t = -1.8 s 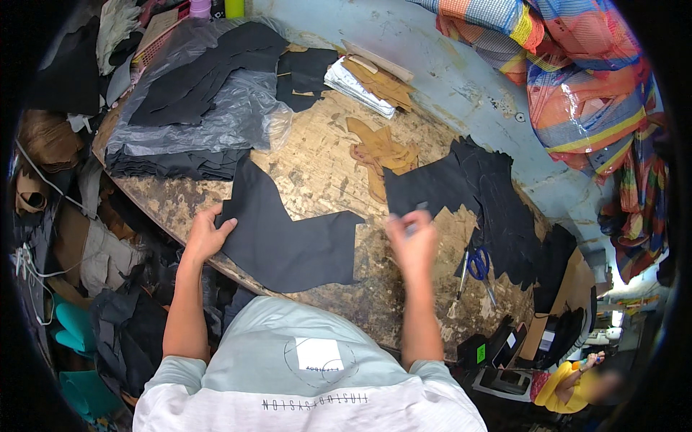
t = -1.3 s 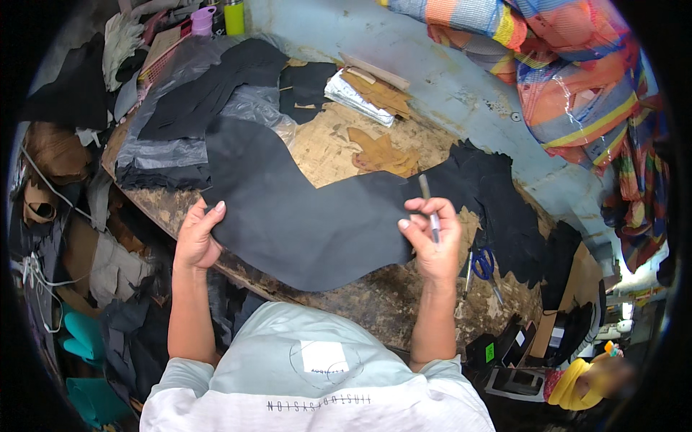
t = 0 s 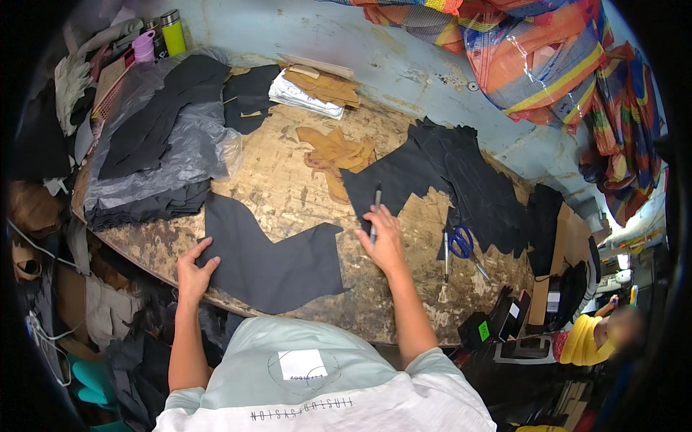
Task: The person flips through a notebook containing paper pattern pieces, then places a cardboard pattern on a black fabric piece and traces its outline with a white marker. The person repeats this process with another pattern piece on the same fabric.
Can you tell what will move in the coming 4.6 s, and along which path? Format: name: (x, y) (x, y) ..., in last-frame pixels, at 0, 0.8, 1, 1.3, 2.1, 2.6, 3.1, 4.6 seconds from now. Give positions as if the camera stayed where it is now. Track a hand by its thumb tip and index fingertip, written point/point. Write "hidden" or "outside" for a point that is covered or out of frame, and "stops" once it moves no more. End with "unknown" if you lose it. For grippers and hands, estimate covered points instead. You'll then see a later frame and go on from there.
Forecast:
white marker pen: (375, 214) (359, 184) (356, 184) (365, 201) (375, 173) (355, 231) (354, 204) (371, 225)
rounded cardboard pattern: hidden hidden hidden hidden (339, 157) (324, 205) (311, 246) (253, 222)
V-shaped black fabric piece: (272, 265) (293, 252) (296, 250) (295, 249) (296, 249) (290, 250) (258, 228) (307, 249)
angular black fabric piece: (387, 181) (403, 168) stops
left hand: (216, 261)/(212, 239) (231, 248)/(225, 232) (232, 246)/(226, 231) (231, 245)/(225, 230) (230, 242)/(220, 228) (233, 244)/(227, 232) (296, 280)/(291, 255) (241, 245)/(227, 228)
right hand: (365, 228)/(371, 216) (345, 204)/(353, 186) (349, 193)/(352, 184) (351, 201)/(359, 187) (367, 186)/(365, 177) (352, 223)/(348, 215) (346, 206)/(349, 195) (352, 246)/(364, 229)

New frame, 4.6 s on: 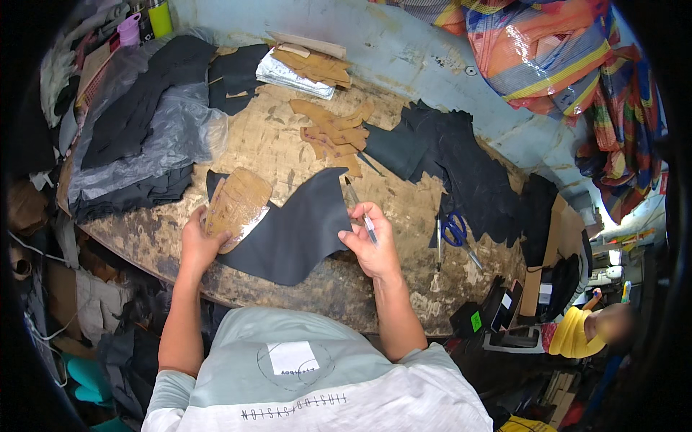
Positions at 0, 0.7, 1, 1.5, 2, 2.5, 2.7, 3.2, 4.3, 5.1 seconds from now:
white marker pen: (361, 211) (392, 208) (389, 221) (363, 231) (359, 232) (361, 224) (361, 221) (324, 168) (269, 221) (316, 215)
rounded cardboard pattern: (238, 207) (136, 172) (192, 189) (289, 232) (315, 243) (314, 243) (312, 244) (264, 203) (244, 233) (313, 165)
V-shaped black fabric piece: (294, 235) (264, 207) (281, 229) (317, 247) (249, 227) (249, 227) (249, 227) (249, 227) (289, 252) (220, 217)
left hand: (225, 232)/(211, 214) (138, 212)/(128, 188) (181, 224)/(175, 208) (278, 256)/(265, 221) (297, 265)/(291, 238) (299, 271)/(288, 241) (287, 278)/(278, 249) (283, 286)/(282, 254) (224, 251)/(204, 233) (139, 206)/(176, 169)
right hand: (342, 233)/(354, 215) (355, 235)/(377, 212) (360, 239)/(368, 223) (343, 238)/(351, 230) (344, 237)/(350, 229) (343, 243)/(350, 224) (346, 241)/(352, 226) (300, 174)/(311, 163) (268, 244)/(269, 218) (254, 216)/(251, 190)

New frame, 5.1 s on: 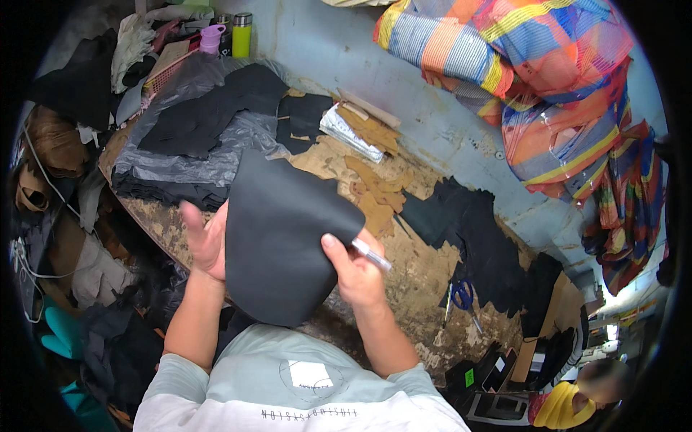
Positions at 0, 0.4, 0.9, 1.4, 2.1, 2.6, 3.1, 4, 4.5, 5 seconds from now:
white marker pen: (369, 254) (413, 260) (378, 276) (430, 280) (359, 227) (384, 247) (385, 248) (335, 253) (348, 223) (326, 247)
V-shaped black fabric piece: (283, 238) (284, 246) (297, 265) (323, 231) (307, 208) (316, 201) stops
broad black fabric piece: hidden hidden hidden hidden (206, 114) (210, 114) (213, 110) (270, 245) (271, 97) (259, 136)
left hand: (219, 205)/(259, 187) (218, 202)/(247, 174) (265, 244)/(263, 213) (252, 212)/(259, 205) (237, 193)/(234, 182) (193, 150)/(183, 132) (199, 149)/(199, 150) (230, 253)/(234, 216) (223, 110)/(197, 79) (174, 105)/(172, 104)
right hand: (321, 244)/(321, 223) (384, 243)/(386, 221) (357, 266)/(363, 261) (399, 260)/(415, 255) (351, 231)/(357, 221) (375, 249)/(381, 238) (374, 248)/(383, 238) (318, 258)/(330, 248) (333, 212)/(339, 211) (315, 245)/(320, 245)

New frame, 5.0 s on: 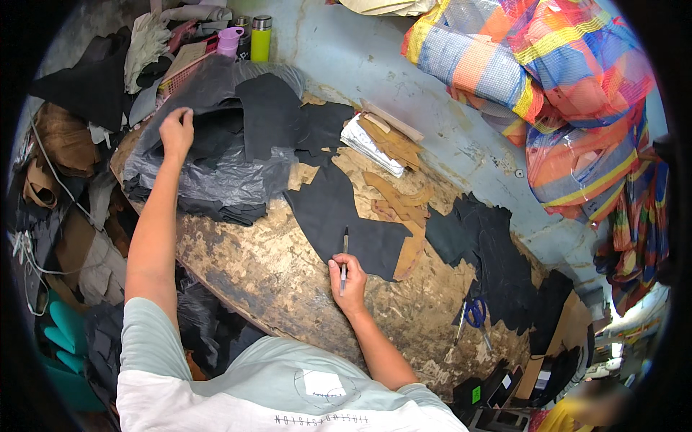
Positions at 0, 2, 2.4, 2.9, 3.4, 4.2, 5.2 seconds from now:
white marker pen: (344, 262) (453, 283) (500, 301) (492, 308) (448, 303) (358, 256) (361, 234)
long black fabric piece: (211, 127) (330, 274) (348, 286) (341, 289) (322, 285) (339, 175) (339, 175)
translucent plastic sheet: (232, 175) (232, 175) (232, 175) (232, 175) (232, 175) (218, 175) (219, 162)
left hand: (190, 109)/(188, 108) (218, 239)/(215, 214) (225, 259)/(215, 201) (180, 244)/(164, 186) (216, 251)/(211, 203) (201, 180)/(200, 171) (224, 201)/(228, 154)
right hand: (333, 261)/(337, 260) (424, 284)/(440, 280) (477, 298)/(497, 293) (467, 301)/(489, 297) (423, 291)/(438, 287) (336, 265)/(352, 250) (338, 244)/(355, 228)

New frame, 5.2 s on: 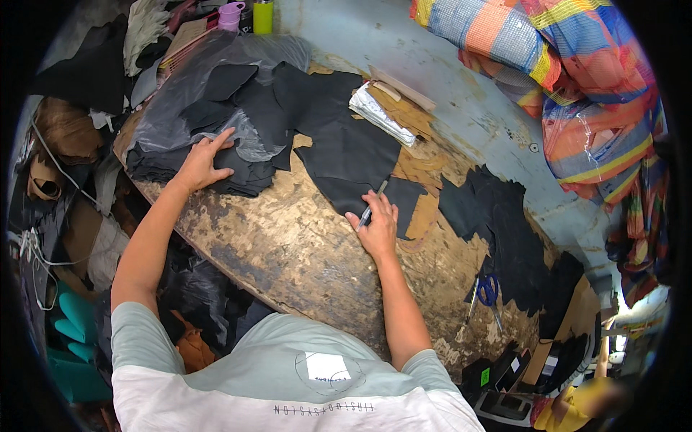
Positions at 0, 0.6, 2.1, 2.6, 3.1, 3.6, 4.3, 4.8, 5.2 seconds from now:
white marker pen: (372, 204) (373, 205) (428, 310) (504, 294) (523, 267) (494, 238) (448, 261) (448, 261) (435, 273)
tapered black fabric piece: hidden hidden (352, 266) (389, 255) (389, 256) (373, 231) (376, 226) stops
rounded black fabric piece: hidden hidden hidden hidden hidden hidden (213, 166) (235, 186) (339, 275)
left hand: (228, 174)/(232, 125) (235, 166)/(237, 130) (318, 209)/(288, 179) (288, 186)/(290, 172) (251, 177)/(257, 176) (264, 163)/(266, 166) (207, 151)/(198, 136) (254, 208)/(251, 202) (319, 290)/(305, 256)
right hand: (348, 215)/(366, 198) (348, 216)/(367, 198) (404, 311)/(427, 292) (473, 278)/(485, 266) (491, 254)/(501, 238) (461, 232)/(467, 218) (446, 252)/(448, 248) (445, 252)/(448, 249) (415, 267)/(428, 263)

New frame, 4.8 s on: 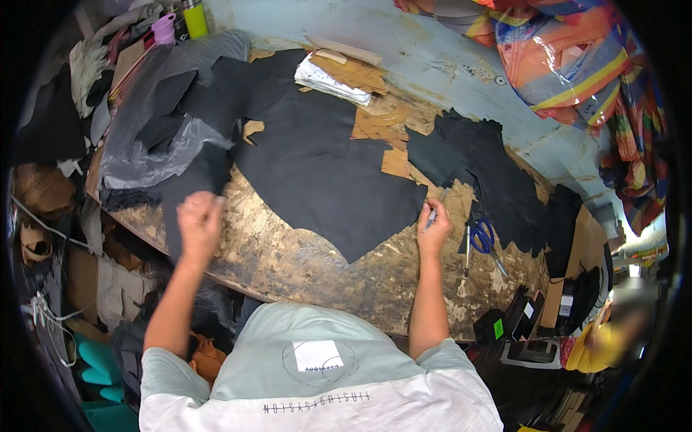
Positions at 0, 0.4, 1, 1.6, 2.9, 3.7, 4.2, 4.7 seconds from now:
white marker pen: (432, 214) (420, 230) (445, 214) (402, 240) (465, 164) (478, 254) (421, 220) (363, 204)
rounded cardboard pattern: (396, 163) (396, 163) (396, 163) (396, 163) (433, 152) (449, 235) (382, 220) (320, 226)
rounded black fabric piece: (197, 189) (318, 252) (326, 222) (326, 235) (308, 240) (324, 227) (303, 219) (287, 227)
left hand: (219, 205)/(216, 200) (301, 272)/(279, 240) (237, 227)/(224, 227) (286, 235)/(283, 213) (251, 203)/(260, 203) (286, 238)/(263, 201) (257, 201)/(258, 190) (273, 207)/(274, 185)
right hand: (427, 205)/(430, 201) (397, 227)/(411, 221) (418, 220)/(428, 203) (393, 239)/(394, 227) (447, 161)/(455, 158) (464, 239)/(476, 237) (401, 215)/(418, 201) (342, 214)/(351, 197)

